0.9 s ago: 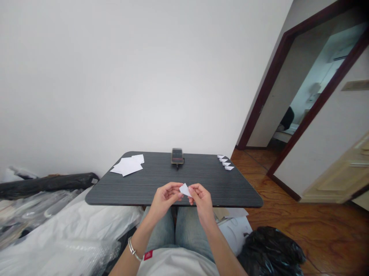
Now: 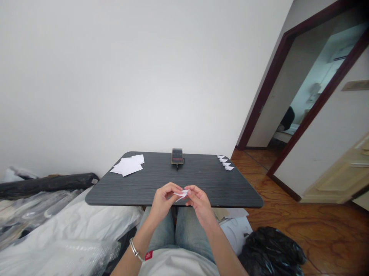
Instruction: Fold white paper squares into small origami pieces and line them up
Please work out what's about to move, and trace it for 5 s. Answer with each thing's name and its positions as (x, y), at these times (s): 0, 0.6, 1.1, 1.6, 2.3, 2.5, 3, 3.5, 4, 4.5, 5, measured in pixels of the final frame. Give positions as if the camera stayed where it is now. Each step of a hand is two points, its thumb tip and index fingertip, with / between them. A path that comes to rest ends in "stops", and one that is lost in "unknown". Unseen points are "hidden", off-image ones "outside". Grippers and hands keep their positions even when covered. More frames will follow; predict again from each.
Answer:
left hand: (182, 193)/(183, 196) (177, 187)/(179, 187) (183, 194)/(180, 184) (184, 195)/(179, 187) (181, 190)/(178, 195) (181, 190)/(178, 196) (180, 187)/(176, 194) (180, 188)/(176, 193) (182, 190)/(178, 195) (182, 190)/(178, 196) (182, 196)/(185, 190)
right hand: (187, 190)/(185, 190) (186, 193)/(186, 188) (186, 190)/(187, 198) (187, 190)/(188, 199) (185, 193)/(186, 201) (186, 193)/(187, 200) (186, 199)/(186, 188) (186, 199)/(186, 190) (186, 201)/(184, 194) (185, 200)/(183, 196) (190, 195)/(189, 192)

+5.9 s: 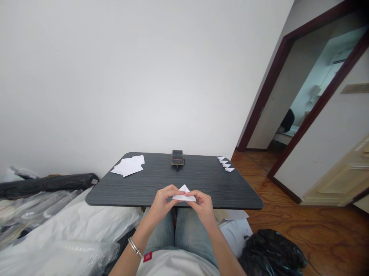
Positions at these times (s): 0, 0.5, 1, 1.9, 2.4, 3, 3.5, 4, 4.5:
left hand: (183, 198)/(187, 194) (181, 197)/(184, 198) (179, 193)/(178, 199) (181, 193)/(180, 197) (178, 190)/(174, 195) (178, 189)/(173, 195) (181, 191)/(175, 184) (181, 191)/(178, 185) (184, 193)/(181, 197)
right hand: (185, 199)/(185, 197) (186, 199)/(186, 200) (189, 194)/(189, 200) (189, 193)/(189, 198) (191, 191)/(191, 196) (190, 190)/(191, 196) (192, 191)/(196, 190) (185, 192)/(187, 200) (188, 191)/(187, 198)

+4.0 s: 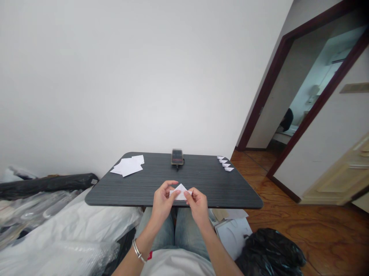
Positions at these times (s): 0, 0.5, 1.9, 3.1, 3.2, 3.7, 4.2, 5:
folded white paper piece: (180, 192) (180, 191) (181, 192) (181, 191) (181, 191) (179, 189) stops
left hand: (180, 191)/(178, 185) (184, 192)/(180, 196) (176, 190)/(176, 194) (180, 193)/(179, 198) (179, 192)/(178, 198) (175, 188)/(176, 194) (176, 186)/(175, 188) (169, 181)/(171, 179)
right hand: (185, 192)/(186, 199) (188, 190)/(187, 198) (189, 189)/(190, 199) (182, 192)/(183, 199) (183, 192)/(182, 199) (186, 189)/(185, 196) (187, 184)/(184, 186) (183, 189)/(184, 188)

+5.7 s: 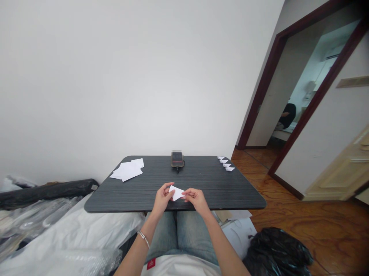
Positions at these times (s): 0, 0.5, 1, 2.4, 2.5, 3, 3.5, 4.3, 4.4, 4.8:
folded white paper piece: (176, 192) (178, 194) (180, 194) (184, 196) (184, 195) (183, 195) stops
left hand: (176, 190)/(175, 184) (178, 192)/(176, 185) (179, 193)/(178, 186) (180, 200)/(180, 198) (180, 199)/(180, 198) (180, 196)/(180, 197) (175, 189)/(176, 185) (178, 193)/(177, 192) (179, 195)/(179, 193) (177, 195)/(176, 197)
right hand: (183, 197)/(182, 195) (184, 193)/(184, 194) (186, 192)/(188, 186) (187, 190)/(187, 186) (187, 191)/(186, 186) (187, 190)/(186, 186) (185, 192)/(185, 187) (184, 194)/(186, 193) (185, 194)/(186, 194) (185, 197)/(186, 196)

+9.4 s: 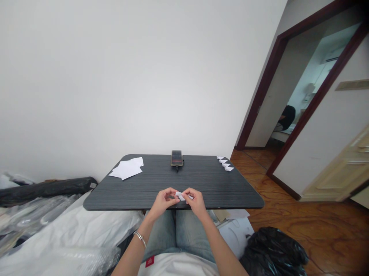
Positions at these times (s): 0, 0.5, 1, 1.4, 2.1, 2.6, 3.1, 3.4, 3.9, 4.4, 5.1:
folded white paper piece: (180, 196) (179, 197) (177, 197) (178, 194) (179, 189) stops
left hand: (180, 199)/(179, 195) (177, 193)/(177, 196) (178, 194)/(178, 197) (174, 192)/(177, 192) (171, 186)/(176, 187) (178, 193)/(176, 188) (177, 193)/(176, 196) (177, 193)/(177, 196) (177, 193)/(177, 197) (177, 194)/(177, 197) (176, 192)/(173, 193)
right hand: (183, 194)/(183, 198) (182, 195)/(181, 198) (181, 195)/(181, 198) (185, 191)/(184, 194) (187, 190)/(185, 190) (185, 192)/(186, 188) (185, 189)/(182, 191) (184, 193)/(182, 199) (183, 194)/(182, 195) (182, 194)/(182, 196) (183, 192)/(184, 197)

